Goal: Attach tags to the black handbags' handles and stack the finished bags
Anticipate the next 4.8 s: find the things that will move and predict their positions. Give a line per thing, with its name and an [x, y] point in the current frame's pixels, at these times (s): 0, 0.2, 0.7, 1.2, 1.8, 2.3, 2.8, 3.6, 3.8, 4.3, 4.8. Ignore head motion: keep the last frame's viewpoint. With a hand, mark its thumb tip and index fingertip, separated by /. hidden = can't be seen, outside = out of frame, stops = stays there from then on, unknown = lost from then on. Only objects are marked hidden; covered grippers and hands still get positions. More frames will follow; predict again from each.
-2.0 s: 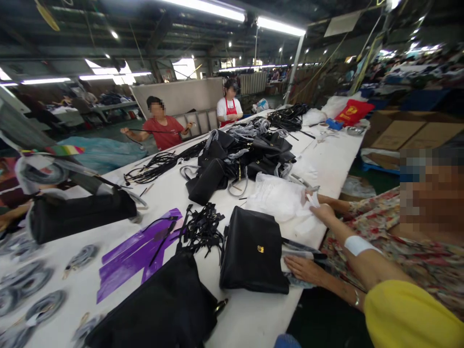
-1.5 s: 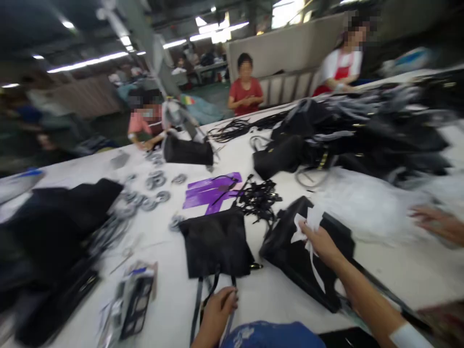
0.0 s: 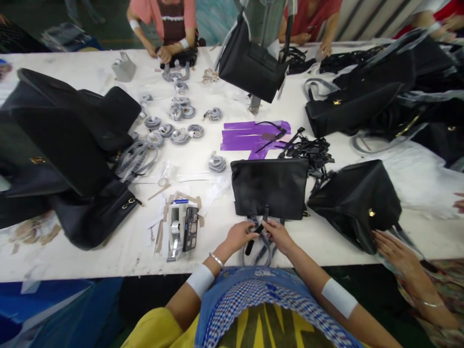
white tissue strip: hidden hidden hidden [217, 185] [230, 242] [240, 244] [243, 242] [241, 244] [242, 244] [245, 245] [247, 246]
left hand: [257, 232]/[255, 226] [261, 239]/[261, 236] [230, 227]/[231, 225] [218, 187]/[217, 187] [239, 243]/[234, 235] [246, 248]/[242, 238] [249, 247]/[244, 238] [246, 248]/[242, 237] [246, 247]/[242, 237] [252, 246]/[248, 238] [255, 252]/[251, 241]
right hand: [262, 222]/[263, 224] [265, 227]/[265, 229] [257, 251]/[261, 257] [257, 252]/[256, 253] [268, 233]/[268, 229] [270, 234]/[268, 230] [266, 237]/[264, 233] [269, 236]/[267, 231] [266, 237]/[264, 233] [262, 236]/[258, 235] [263, 237]/[260, 235]

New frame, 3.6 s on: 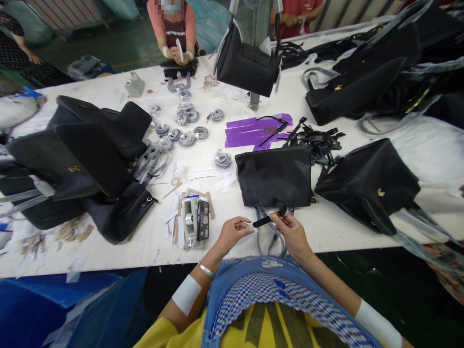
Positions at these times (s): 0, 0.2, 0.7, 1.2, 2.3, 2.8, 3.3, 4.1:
white tissue strip: [249, 228] [250, 228] [254, 229] [255, 229] [257, 224] [257, 225] [257, 226] [259, 219]
left hand: [255, 231]/[251, 223] [254, 229]/[250, 222] [260, 229]/[256, 223] [263, 233]/[259, 226] [262, 221]/[261, 218] [259, 216]/[261, 216] [261, 232]/[259, 230] [265, 215]/[264, 218]
right hand: [275, 217]/[274, 215] [272, 219]/[270, 217] [268, 219]/[265, 220] [269, 219]/[267, 219] [271, 212]/[269, 216] [270, 212]/[269, 216] [271, 212]/[270, 216] [270, 205]/[268, 208]

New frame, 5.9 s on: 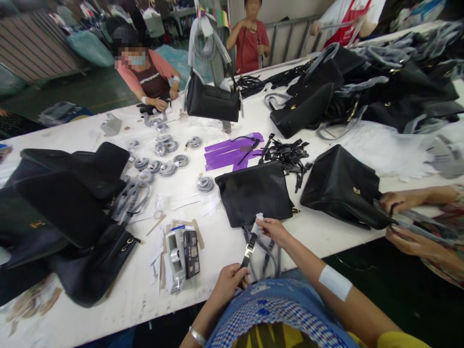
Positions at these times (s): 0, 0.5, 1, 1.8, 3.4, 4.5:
black handbag with wrapped handles: [254, 194] [256, 194] [256, 182] [259, 220] [256, 240] [256, 240]
white tissue strip: [257, 224] [254, 223] [256, 205] [282, 181] hidden hidden
left hand: [248, 268]/[248, 275] [228, 241]/[227, 233] [232, 204]/[219, 196] [228, 211]/[227, 214] unknown
right hand: [254, 220]/[258, 226] [284, 225]/[291, 213] [281, 205]/[277, 204] [277, 182]/[277, 175] [275, 195]/[272, 196] [271, 200]/[268, 196]

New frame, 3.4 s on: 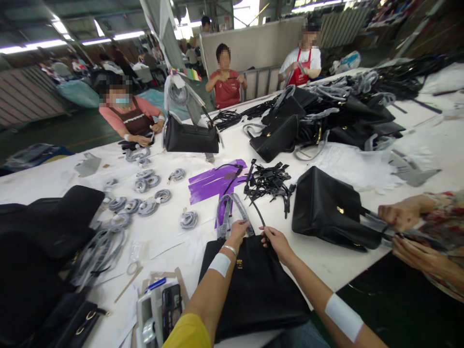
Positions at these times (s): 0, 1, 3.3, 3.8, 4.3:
black handbag with wrapped handles: [250, 287] [250, 287] hidden hidden [253, 245]

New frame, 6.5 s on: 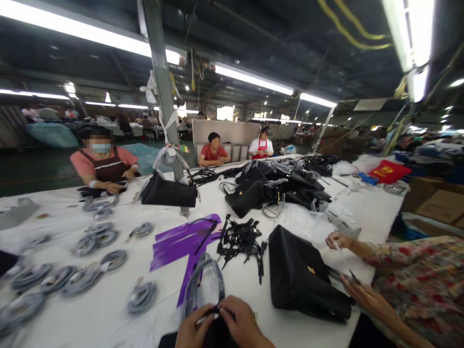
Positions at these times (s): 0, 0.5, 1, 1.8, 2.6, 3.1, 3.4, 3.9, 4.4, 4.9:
black handbag with wrapped handles: [216, 338] outside outside outside outside outside outside outside stops
left hand: [215, 313]/[216, 306] [211, 315]/[217, 304] [216, 310]/[219, 305] [216, 312]/[217, 310] [214, 318]/[216, 317] outside outside [143, 332]/[139, 326] [139, 329]/[132, 324] [133, 332]/[125, 324]
right hand: [228, 304]/[221, 303] [222, 307]/[218, 305] [224, 304]/[221, 305] [226, 304]/[226, 307] [232, 300]/[233, 302] [227, 301]/[226, 308] [223, 337]/[219, 343] outside outside outside

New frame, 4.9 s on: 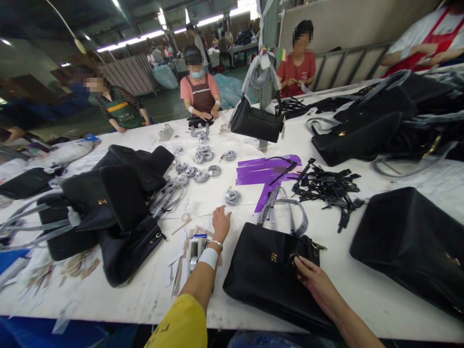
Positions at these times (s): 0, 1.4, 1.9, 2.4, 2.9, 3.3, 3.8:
white tissue strip: [226, 213] [276, 274] [277, 274] [277, 278] [276, 277] [275, 279] [278, 269]
left hand: [229, 213]/[224, 207] [288, 277]/[281, 274] [286, 272]/[282, 272] [293, 273]/[290, 271] [292, 276]/[291, 266] [292, 268]/[288, 265] [294, 253]/[291, 256]
right hand: [295, 260]/[292, 257] [305, 264]/[303, 263] [306, 263]/[303, 264] [296, 262]/[292, 259] [298, 258]/[293, 253] [296, 257]/[290, 256] [293, 246]/[287, 244]

